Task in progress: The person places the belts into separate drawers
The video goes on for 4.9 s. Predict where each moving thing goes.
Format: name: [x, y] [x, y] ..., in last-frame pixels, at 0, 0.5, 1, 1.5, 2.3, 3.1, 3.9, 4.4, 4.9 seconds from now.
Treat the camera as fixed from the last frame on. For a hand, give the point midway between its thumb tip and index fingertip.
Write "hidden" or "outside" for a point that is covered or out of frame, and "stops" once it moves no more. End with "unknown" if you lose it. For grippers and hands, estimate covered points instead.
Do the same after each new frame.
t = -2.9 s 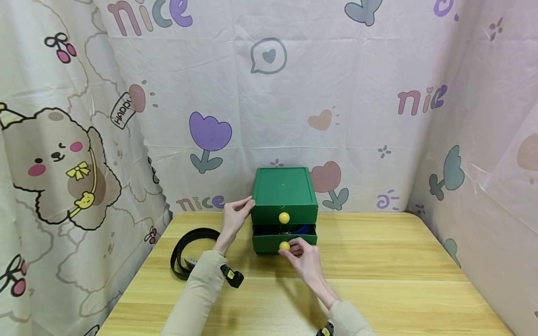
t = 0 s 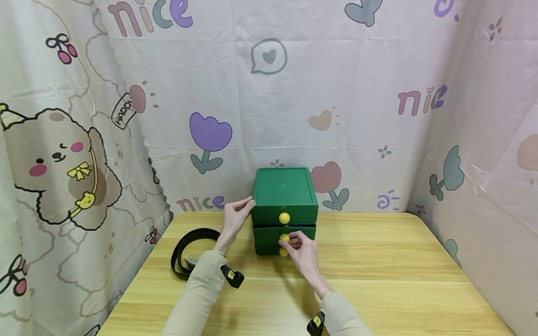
right hand: [278, 243] [278, 241] [278, 240] [278, 240] [278, 239] [278, 239] [278, 240] [281, 240] [285, 232]

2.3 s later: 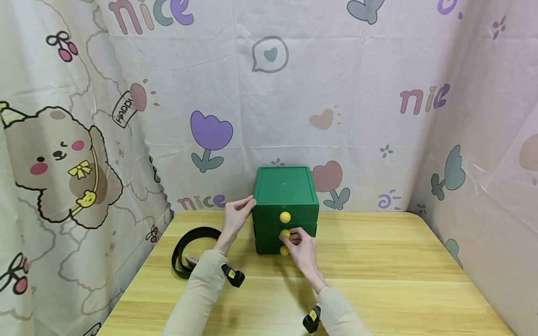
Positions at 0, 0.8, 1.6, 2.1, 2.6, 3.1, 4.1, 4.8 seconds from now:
left hand: [248, 199] [249, 200] [249, 200] [248, 199] [248, 198] [243, 214] [281, 252] [281, 254]
right hand: [279, 238] [279, 238] [279, 239] [282, 239] [285, 231] [305, 214] [306, 200] [306, 202]

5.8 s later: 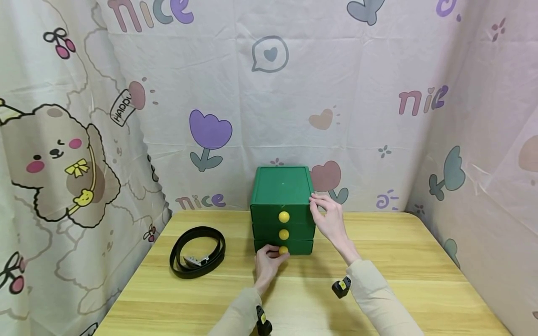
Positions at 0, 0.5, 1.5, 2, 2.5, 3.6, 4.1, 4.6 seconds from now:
green drawer with yellow knob: [283, 247] [283, 249] [284, 252] [284, 254] [285, 255] stops
left hand: [280, 256] [281, 259] [281, 265] [282, 269] [282, 270] [281, 273] [281, 275] [282, 280]

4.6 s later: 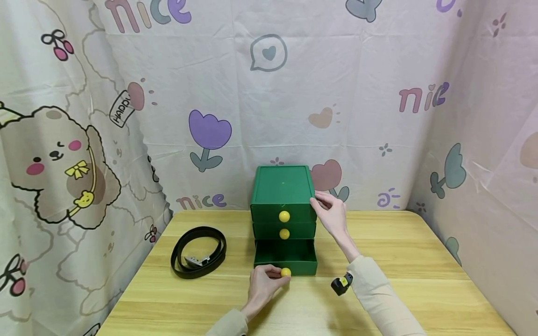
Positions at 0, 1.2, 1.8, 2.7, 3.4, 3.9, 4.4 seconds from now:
left hand: [282, 279] [283, 288] [283, 293] [284, 300] stops

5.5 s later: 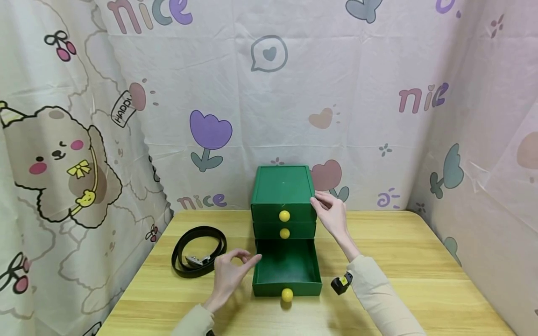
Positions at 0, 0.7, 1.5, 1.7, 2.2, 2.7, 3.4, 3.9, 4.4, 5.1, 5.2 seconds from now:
left hand: [250, 262] [217, 253] [212, 257] stops

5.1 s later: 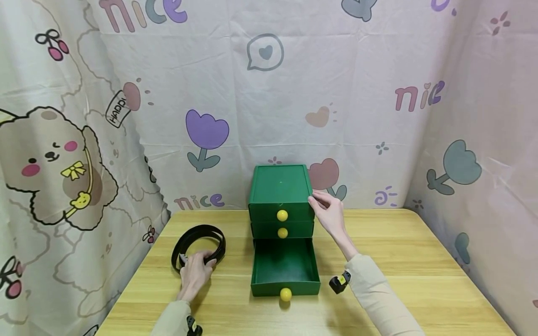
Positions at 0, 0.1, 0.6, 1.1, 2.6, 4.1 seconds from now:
coiled black belt: [198, 248] [198, 248] [204, 246] [206, 245] [230, 250] [270, 261]
left hand: [208, 259] [209, 259] [212, 257] [212, 254] [228, 267] [268, 281]

